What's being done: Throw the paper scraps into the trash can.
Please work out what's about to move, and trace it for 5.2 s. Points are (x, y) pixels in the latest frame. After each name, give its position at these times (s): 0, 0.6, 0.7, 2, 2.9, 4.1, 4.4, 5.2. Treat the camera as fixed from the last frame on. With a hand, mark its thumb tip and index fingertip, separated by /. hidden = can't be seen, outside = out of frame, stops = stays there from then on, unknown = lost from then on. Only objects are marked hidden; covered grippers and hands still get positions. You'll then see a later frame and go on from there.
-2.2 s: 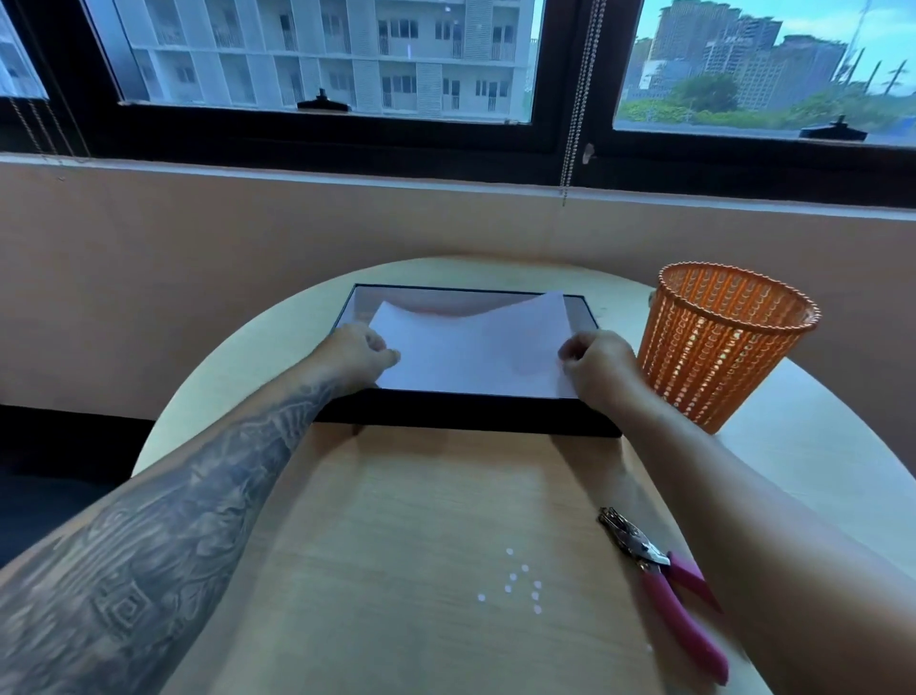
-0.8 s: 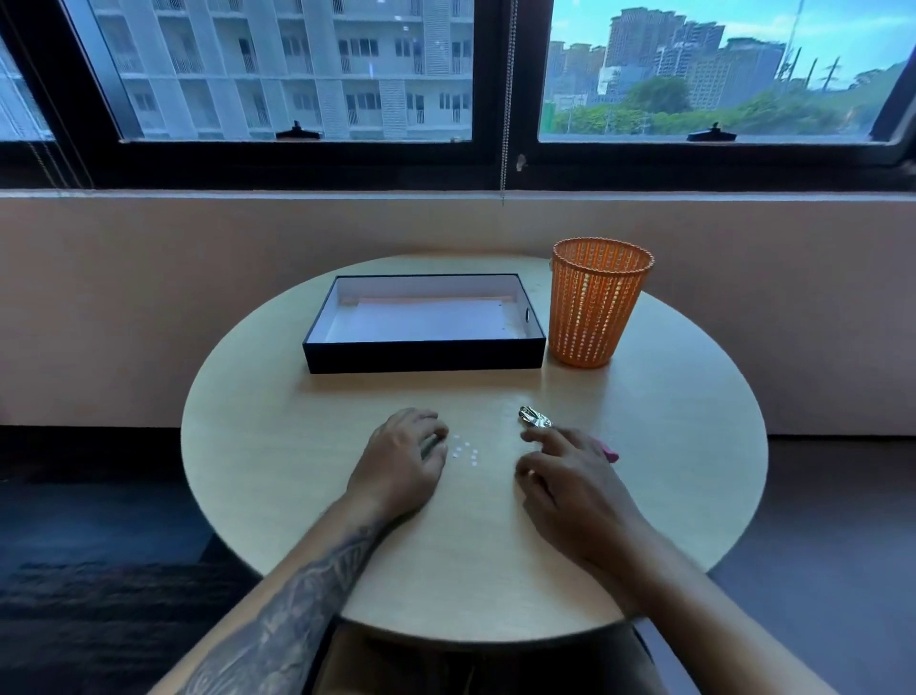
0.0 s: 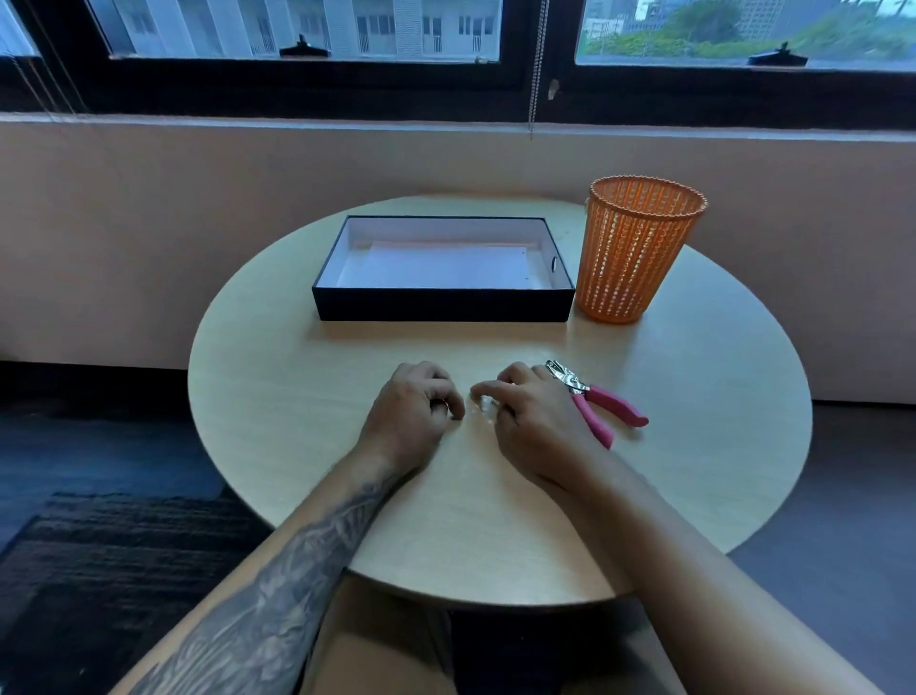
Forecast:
left hand: (437, 404)/(463, 418) (444, 404)/(470, 406) (440, 404)/(473, 402) (444, 405)/(473, 400) (454, 396)/(466, 389) (454, 395)/(465, 393) (457, 364)/(473, 355) (605, 204)/(619, 203)
right hand: (509, 407)/(472, 396) (516, 406)/(494, 409) (518, 409)/(488, 412) (516, 404)/(484, 403) (501, 416)/(487, 419) (486, 407)/(497, 413) (520, 361)/(525, 370) (636, 191)/(636, 199)

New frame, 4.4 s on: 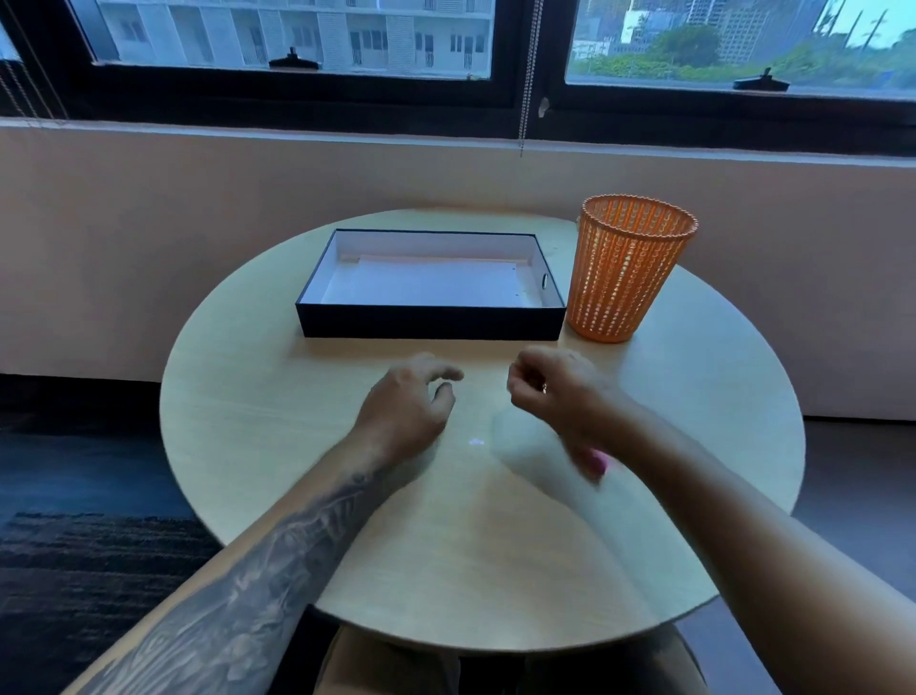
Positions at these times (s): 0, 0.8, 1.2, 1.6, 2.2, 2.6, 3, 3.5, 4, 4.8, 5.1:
left hand: (445, 386)/(462, 377) (597, 223)/(610, 222) (595, 228)/(609, 223) (568, 245)/(579, 225) (465, 390)/(474, 387) (465, 393)/(472, 388) (463, 395)/(471, 389) (464, 392)/(472, 387) (464, 394)/(473, 388) (588, 228)/(595, 201) (590, 231)/(606, 216)
right hand: (510, 384)/(516, 393) (627, 211)/(628, 219) (632, 224)/(630, 224) (621, 205)/(616, 198) (488, 425)/(473, 423) (485, 435)/(469, 449) (480, 439)/(472, 436) (482, 432)/(487, 443) (506, 404)/(510, 419) (630, 192)/(630, 201) (631, 202)/(627, 207)

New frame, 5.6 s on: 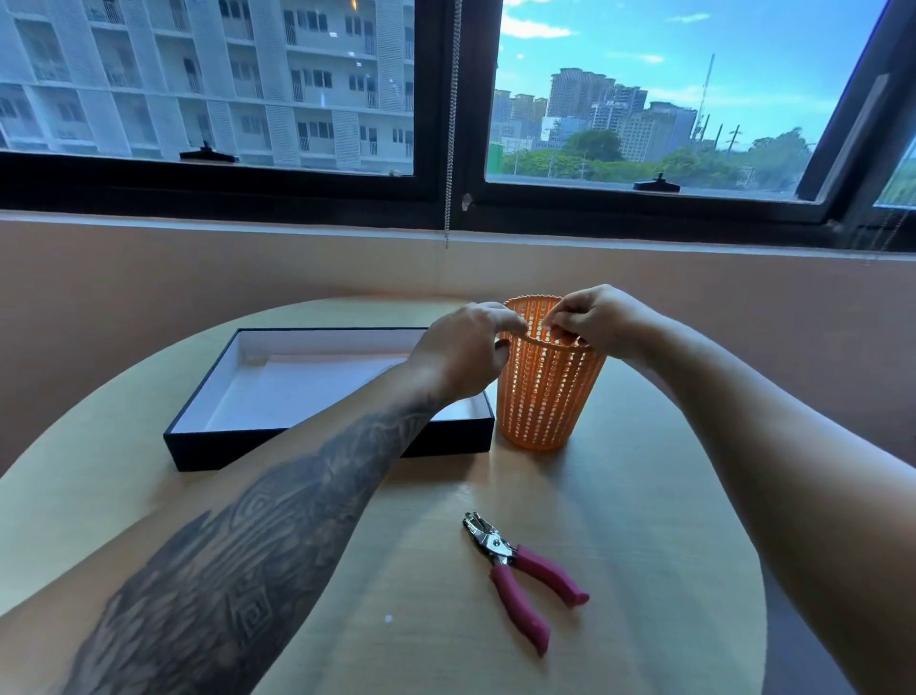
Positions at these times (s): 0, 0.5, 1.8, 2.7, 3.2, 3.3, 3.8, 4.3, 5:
left hand: (509, 340)/(528, 329) (506, 344)/(529, 330) (505, 350)/(528, 328) (426, 430)/(438, 409) (375, 540)/(387, 525) (372, 540)/(384, 527) (373, 537)/(387, 523) stops
right hand: (555, 313)/(544, 325) (554, 325)/(545, 325) (554, 335)/(551, 333) (487, 395)/(477, 384) (384, 628)/(388, 617) (380, 623)/(384, 616) (395, 605)/(399, 617) (390, 617)/(393, 614) (412, 571)/(419, 590)

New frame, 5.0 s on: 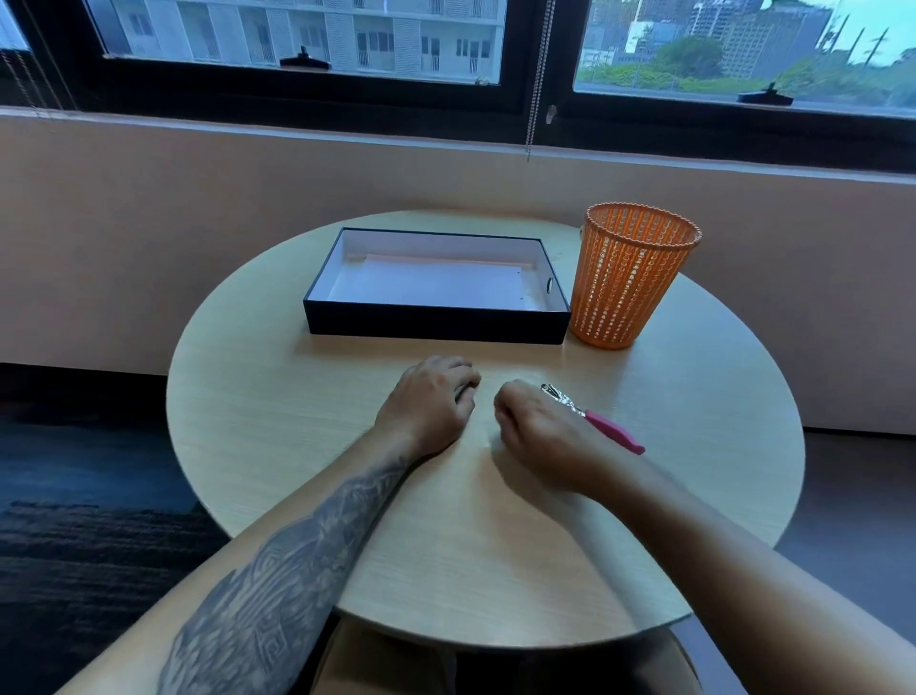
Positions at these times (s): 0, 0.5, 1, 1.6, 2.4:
left hand: (470, 390)/(478, 381) (469, 388)/(477, 380) (471, 389)/(477, 383) (469, 389)/(478, 382) (616, 236)/(627, 227)
right hand: (502, 411)/(508, 424) (495, 436)/(480, 447) (504, 437)/(478, 451) (519, 392)/(523, 394) (643, 220)/(643, 217)

